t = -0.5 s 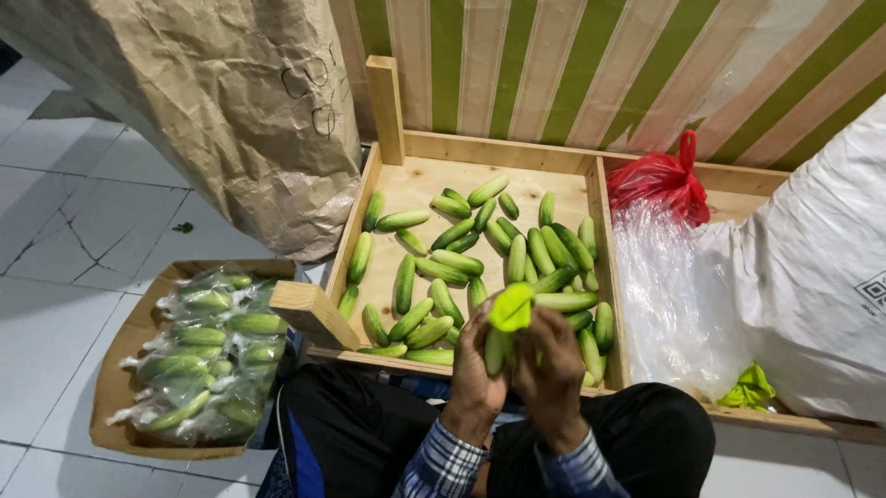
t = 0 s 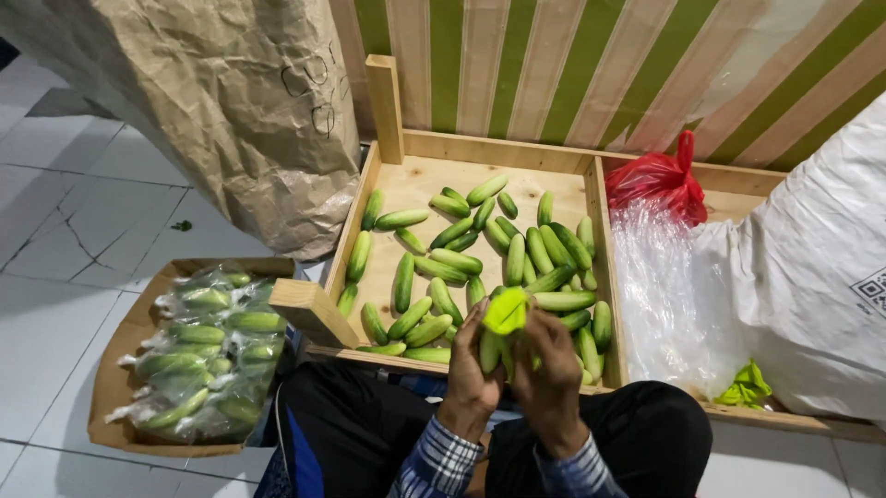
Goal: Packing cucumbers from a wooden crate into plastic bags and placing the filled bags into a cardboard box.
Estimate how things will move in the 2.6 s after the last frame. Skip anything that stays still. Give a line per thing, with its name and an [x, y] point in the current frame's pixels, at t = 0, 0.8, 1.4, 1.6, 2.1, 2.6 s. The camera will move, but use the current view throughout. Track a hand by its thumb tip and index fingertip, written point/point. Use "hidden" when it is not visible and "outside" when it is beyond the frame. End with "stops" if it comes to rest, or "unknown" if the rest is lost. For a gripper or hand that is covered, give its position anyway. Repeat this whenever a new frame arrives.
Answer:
green cucumber: [489, 346] [484, 320] [482, 317] stops
lime green cloth: [507, 314] [538, 302] [519, 339] [528, 334] [538, 334] [538, 334]
left hand: [486, 305]/[491, 300] [477, 296]/[490, 286] stops
right hand: [521, 338]/[519, 315] [537, 291]/[537, 285] [518, 337]/[513, 331] [535, 330]/[537, 335] [631, 300]/[647, 298] [648, 322]/[643, 320]

